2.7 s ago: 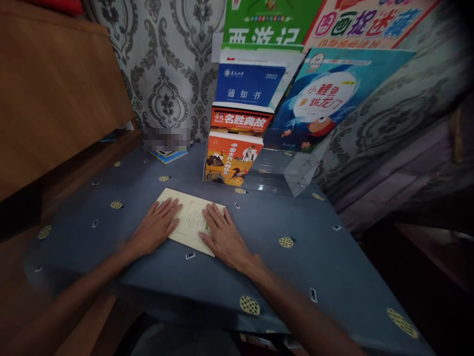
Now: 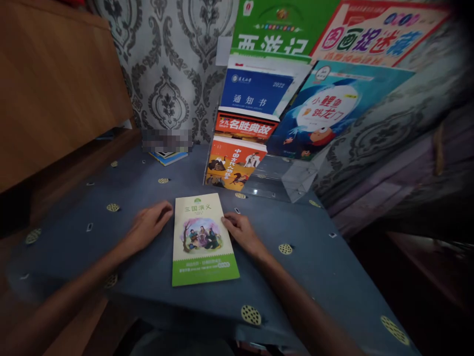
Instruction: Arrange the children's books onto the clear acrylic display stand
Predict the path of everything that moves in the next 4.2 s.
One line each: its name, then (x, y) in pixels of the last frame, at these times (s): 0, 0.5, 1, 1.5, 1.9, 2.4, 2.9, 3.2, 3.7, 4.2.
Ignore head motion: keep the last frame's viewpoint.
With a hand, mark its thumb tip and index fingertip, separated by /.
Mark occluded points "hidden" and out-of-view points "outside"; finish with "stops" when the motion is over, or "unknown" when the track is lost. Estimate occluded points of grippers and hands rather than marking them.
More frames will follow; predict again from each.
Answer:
left hand: (173, 211)/(172, 215) (179, 219)/(179, 195) (184, 220)/(181, 197) (179, 245)/(190, 218) (176, 286)/(200, 260) (200, 219)/(206, 206) (220, 243)/(230, 230) (227, 290)/(245, 280) (181, 201)/(181, 195) (183, 207)/(185, 199)
right hand: (218, 218)/(218, 224) (176, 223)/(172, 208) (213, 205)/(207, 196) (212, 206)/(206, 196) (212, 206)/(207, 196) (212, 205)/(207, 196) (216, 195)/(213, 186) (215, 197)/(211, 189) (169, 230)/(171, 212) (202, 212)/(205, 197)

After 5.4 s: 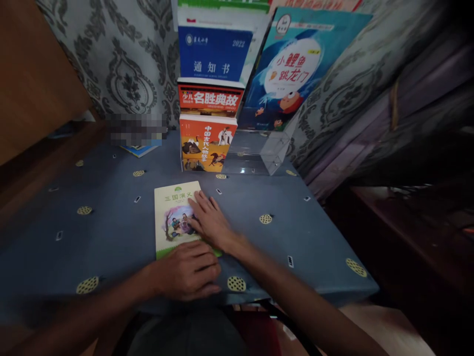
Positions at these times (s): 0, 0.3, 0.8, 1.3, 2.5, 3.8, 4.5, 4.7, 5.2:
cream and green Three Kingdoms book: (182, 223) (182, 223) (183, 224) (193, 211) (178, 185) (193, 190) (209, 183) (209, 181) (207, 185)
right hand: (188, 219)/(188, 200) (194, 236)/(193, 214) (194, 236)/(193, 213) (208, 196)/(211, 182) (166, 168)/(160, 133) (203, 210)/(205, 193) (223, 203)/(218, 191) (225, 202)/(218, 190) (224, 202)/(214, 193)

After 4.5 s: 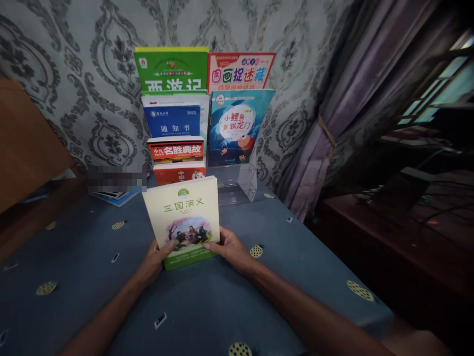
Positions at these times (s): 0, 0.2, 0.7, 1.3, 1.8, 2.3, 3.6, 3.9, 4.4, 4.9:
cream and green Three Kingdoms book: (187, 226) (186, 225) (186, 228) (187, 231) (187, 230) (187, 231) (196, 240) (199, 241) (205, 231) (206, 227)
left hand: (174, 237)/(178, 227) (157, 226)/(175, 218) (154, 224)/(171, 218) (153, 227)/(176, 221) (153, 226)/(176, 222) (154, 227)/(176, 222) (181, 231)/(184, 222) (178, 240)/(183, 230) (185, 230)/(187, 225) (188, 229)/(186, 236)
right hand: (204, 247)/(199, 232) (206, 244)/(199, 231) (205, 245)/(195, 235) (204, 245)/(194, 236) (204, 245)/(194, 237) (204, 245)/(194, 238) (222, 242)/(206, 232) (226, 242)/(213, 231) (236, 229)/(227, 224) (236, 225)/(230, 223)

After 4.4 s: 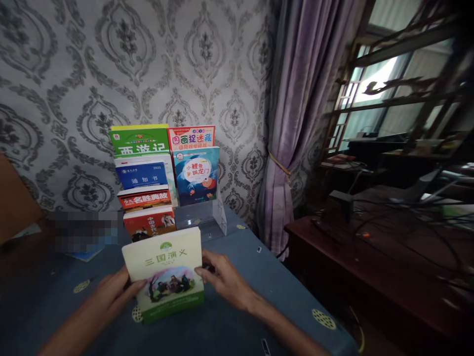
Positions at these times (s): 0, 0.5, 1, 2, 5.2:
cream and green Three Kingdoms book: (167, 277) (169, 272) (176, 266) (197, 256) (196, 174)
left hand: (146, 280)/(152, 273) (149, 278)/(150, 286) (156, 271)/(150, 283) (172, 265)/(176, 265) (177, 163)/(176, 147)
right hand: (195, 271)/(189, 267) (197, 266)/(193, 264) (201, 261)/(199, 261) (211, 256)/(212, 253) (213, 174)/(210, 170)

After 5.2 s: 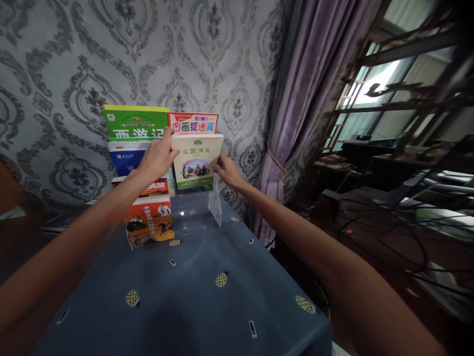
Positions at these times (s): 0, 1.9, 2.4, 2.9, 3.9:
left hand: (177, 151)/(176, 133) (175, 140)/(175, 146) (177, 140)/(176, 146) (171, 148)/(177, 143) (170, 164)/(171, 163)
right hand: (213, 165)/(210, 161) (214, 175)/(212, 170) unknown

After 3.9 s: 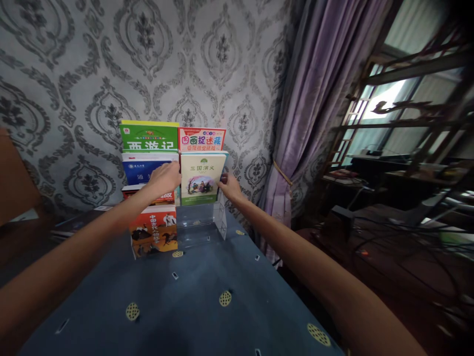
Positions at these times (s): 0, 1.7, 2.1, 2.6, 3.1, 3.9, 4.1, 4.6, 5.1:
left hand: (178, 174)/(179, 174) (181, 179)/(187, 179) (158, 188)/(160, 180) (88, 247)/(95, 242) (77, 248)/(75, 242) (83, 229)/(82, 228) (82, 227)/(80, 229) (82, 230)/(79, 234) (73, 237)/(76, 239)
right hand: (218, 183)/(218, 175) (217, 189)/(217, 185) (213, 217)/(209, 213) (178, 281)/(169, 280) (130, 303)/(119, 307) (130, 304)/(120, 311) stops

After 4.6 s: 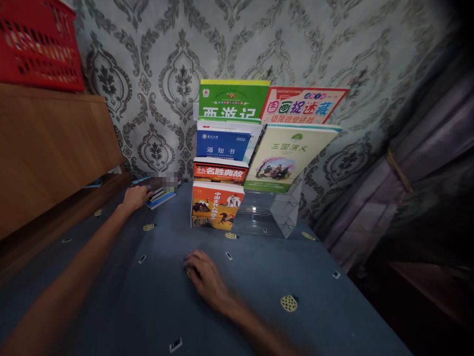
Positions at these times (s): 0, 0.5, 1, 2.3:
left hand: (151, 191)/(148, 194) (146, 195)/(147, 198) (144, 198)/(150, 195) (144, 206)/(146, 201)

